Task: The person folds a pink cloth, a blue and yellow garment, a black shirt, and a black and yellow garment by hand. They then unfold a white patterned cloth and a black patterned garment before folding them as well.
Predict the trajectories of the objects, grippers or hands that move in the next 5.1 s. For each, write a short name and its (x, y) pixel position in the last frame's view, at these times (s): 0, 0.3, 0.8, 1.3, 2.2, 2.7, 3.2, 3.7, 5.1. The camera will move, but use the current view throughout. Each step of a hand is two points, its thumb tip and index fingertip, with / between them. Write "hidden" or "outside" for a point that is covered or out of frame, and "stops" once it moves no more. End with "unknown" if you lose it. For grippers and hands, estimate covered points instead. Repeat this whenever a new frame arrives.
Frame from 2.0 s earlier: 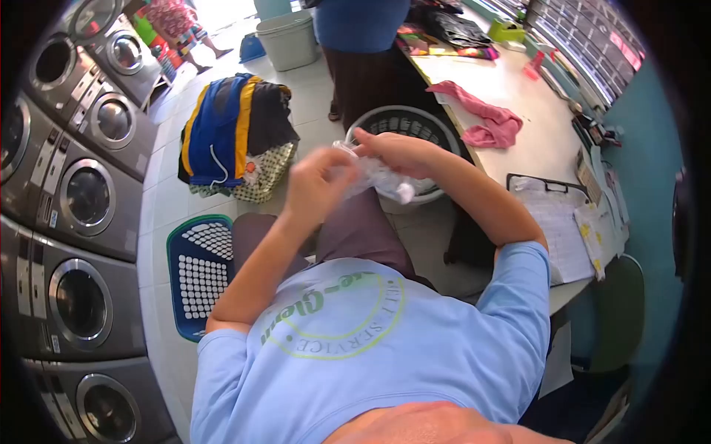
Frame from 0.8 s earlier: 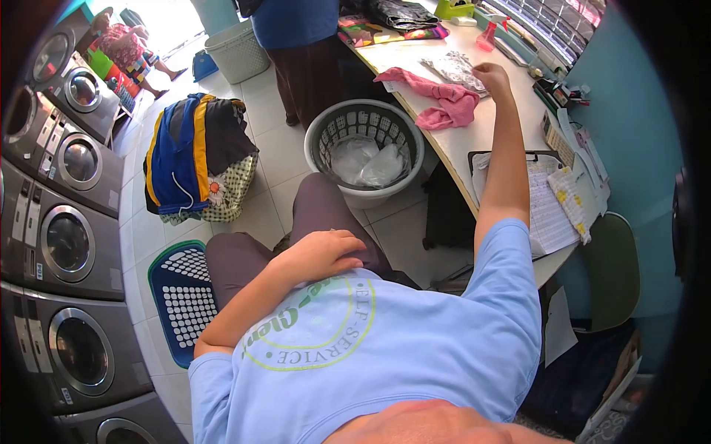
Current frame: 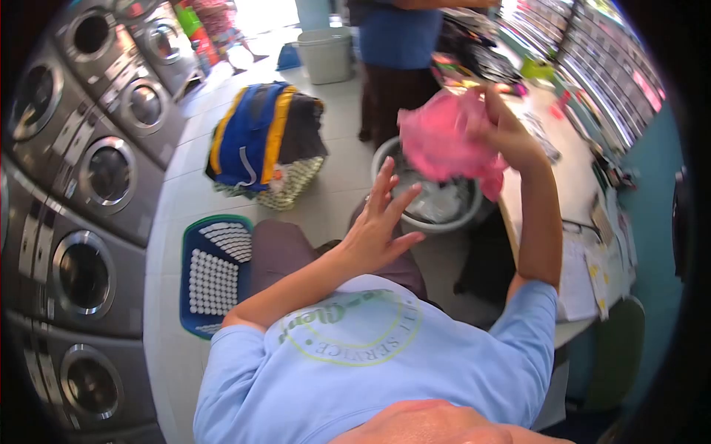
pink striped cloth: (447, 138) (397, 263) (391, 245) (362, 211) (315, 208) (392, 237) (350, 162) (358, 192) (380, 173)
left hand: (422, 233)/(423, 194) (396, 228)/(404, 204) (389, 227)/(379, 207) (256, 150)/(269, 159) (177, 168)/(194, 166) (371, 215)/(382, 202) (290, 139)/(291, 134) (294, 149)/(296, 137) (329, 229)/(326, 222)
right hand: (467, 119)/(464, 96) (398, 210)/(383, 191) (393, 213)/(392, 206) (414, 178)/(413, 177) (435, 165)/(435, 158) (429, 170)/(428, 172) (430, 159)/(427, 149) (423, 153)/(432, 146) (384, 151)/(386, 131)

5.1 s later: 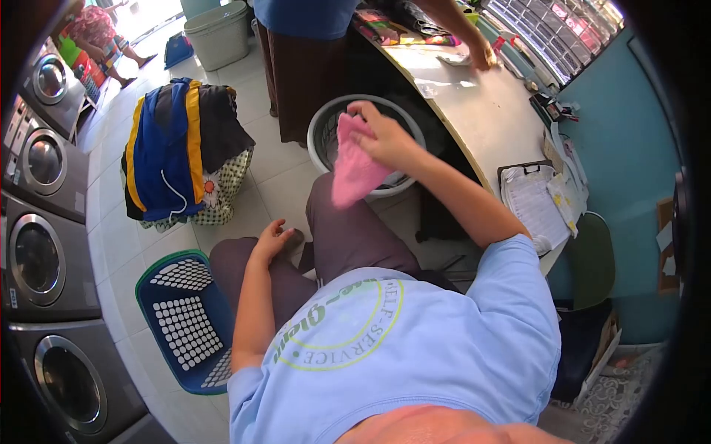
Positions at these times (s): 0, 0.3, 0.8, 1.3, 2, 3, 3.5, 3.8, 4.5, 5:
pink striped cloth: (355, 162) (411, 68) (456, 70) (459, 71) (436, 56) hidden hidden hidden hidden hidden
blue and yellow pants: (163, 149) (163, 149) (163, 149) (163, 149) (144, 152) (253, 250) (251, 260) (261, 283) (307, 281) (340, 373)
left hand: (292, 230)/(284, 221) (293, 231)/(288, 224) (296, 234)/(288, 227) (302, 239)/(294, 231) (182, 192)/(180, 194) (274, 241)/(270, 226) (269, 197)/(262, 205) (382, 252)/(370, 250) (371, 294)/(365, 289) (159, 219)/(169, 227)
right hand: (357, 136)/(353, 112) (440, 28)/(438, 13) (459, 85)/(468, 74) (453, 82)/(462, 78) (454, 70)/(456, 66) (279, 195)/(278, 200) (256, 209)/(250, 213) (234, 193)/(226, 197) (229, 142)/(218, 150) (248, 234)/(242, 237)

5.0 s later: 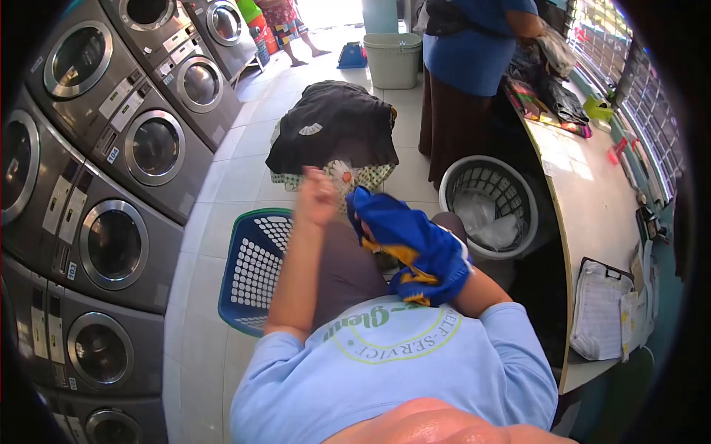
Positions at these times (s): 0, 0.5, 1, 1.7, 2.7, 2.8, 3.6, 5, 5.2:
blue and yellow pants: (411, 244) (431, 208) (428, 222) (429, 213) (400, 235) (396, 221) (394, 206) (418, 204) (422, 225)
left hand: (307, 167)/(312, 176) (431, 267)/(428, 251) (413, 225)/(416, 220) (251, 185)/(272, 176) (398, 206)/(388, 186) (367, 197)/(357, 184) (414, 190)/(403, 185) (416, 236)/(425, 227) (409, 248)/(416, 243)
right hand: (375, 202)/(368, 205) (396, 158)/(398, 159) (403, 186)/(405, 183) (553, 209)/(528, 200) (399, 199)/(395, 192) (398, 185)/(391, 181) (391, 180)/(368, 177) (387, 145)/(372, 140) (401, 164)/(378, 160)

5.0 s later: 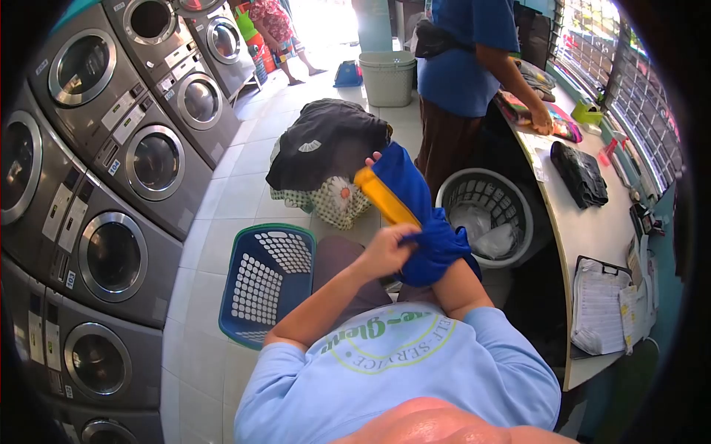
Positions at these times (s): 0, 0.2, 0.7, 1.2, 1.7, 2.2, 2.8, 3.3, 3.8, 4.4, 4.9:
blue and yellow pants: (416, 213) (420, 232) (380, 187) (349, 158) (371, 149) (374, 150) (381, 150) (382, 180) (375, 173) (359, 160) (324, 170)
left hand: (415, 242)/(422, 234) (409, 253)/(415, 249) (224, 167)/(239, 155) (270, 102)/(338, 97) (320, 125)/(313, 110) (332, 113)/(321, 104) (363, 110)/(369, 88) (374, 111)/(374, 97) (349, 130)/(341, 122) (290, 92)/(288, 77) (198, 128)/(213, 104)
right hand: (385, 158)/(370, 154) (399, 176)/(377, 172) (501, 176)/(493, 169) (386, 204)/(361, 191) (404, 77)/(406, 72) (421, 77)/(402, 68) (410, 63)/(402, 63) (419, 170)/(414, 174) (408, 157)/(388, 156) (416, 122)/(414, 123) (472, 233)/(459, 223)

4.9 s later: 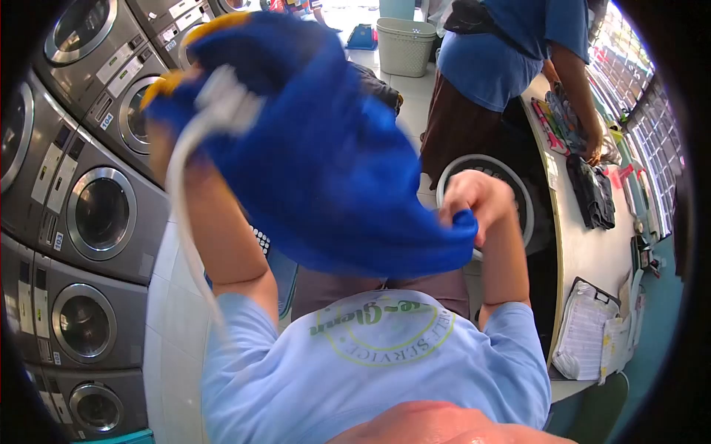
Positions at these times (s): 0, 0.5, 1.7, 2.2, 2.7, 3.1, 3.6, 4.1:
blue and yellow pants: (322, 155) (404, 220) (384, 208) (359, 165) (358, 143) (357, 143) (339, 179) (379, 210)
left hand: (169, 93)/(192, 61) (352, 175)/(357, 179) (332, 158)/(347, 159) (316, 115)/(325, 121) (308, 92)/(298, 72) (302, 88)/(282, 73) (311, 148)/(303, 123) (382, 186)/(385, 172)
right hand: (484, 249)/(471, 233) (387, 207)/(363, 187) (433, 165)/(409, 162) (428, 119)/(415, 116) (414, 93)/(405, 90) (416, 114)/(461, 90) (340, 126)/(335, 127) (331, 140)/(330, 134)

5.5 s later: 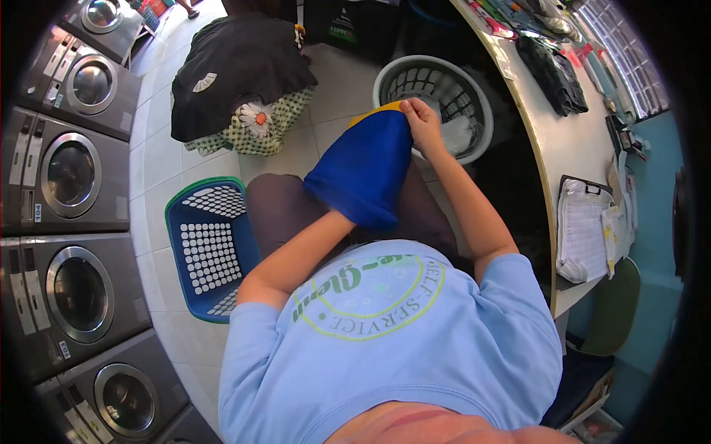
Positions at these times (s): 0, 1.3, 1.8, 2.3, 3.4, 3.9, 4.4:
blue and yellow pants: (364, 166) (444, 115) (572, 56) (565, 76) (559, 64) (564, 76) (577, 57)
black shirt with white logo: (237, 74) (237, 74) (237, 74) (237, 74) (236, 75) (248, 52) (159, 128)
left hand: (399, 174)/(397, 163) (320, 176)/(331, 173) (327, 175)/(336, 173) (333, 176)/(340, 177) (210, 122)/(215, 124) (180, 67)/(182, 63) (50, 173)/(61, 120)
right hand: (404, 103)/(398, 106) (470, 99)/(458, 92) (589, 68)/(586, 65) (575, 92)/(568, 89) (536, 64)/(546, 49) (571, 90)/(570, 103) (601, 48)/(594, 46)

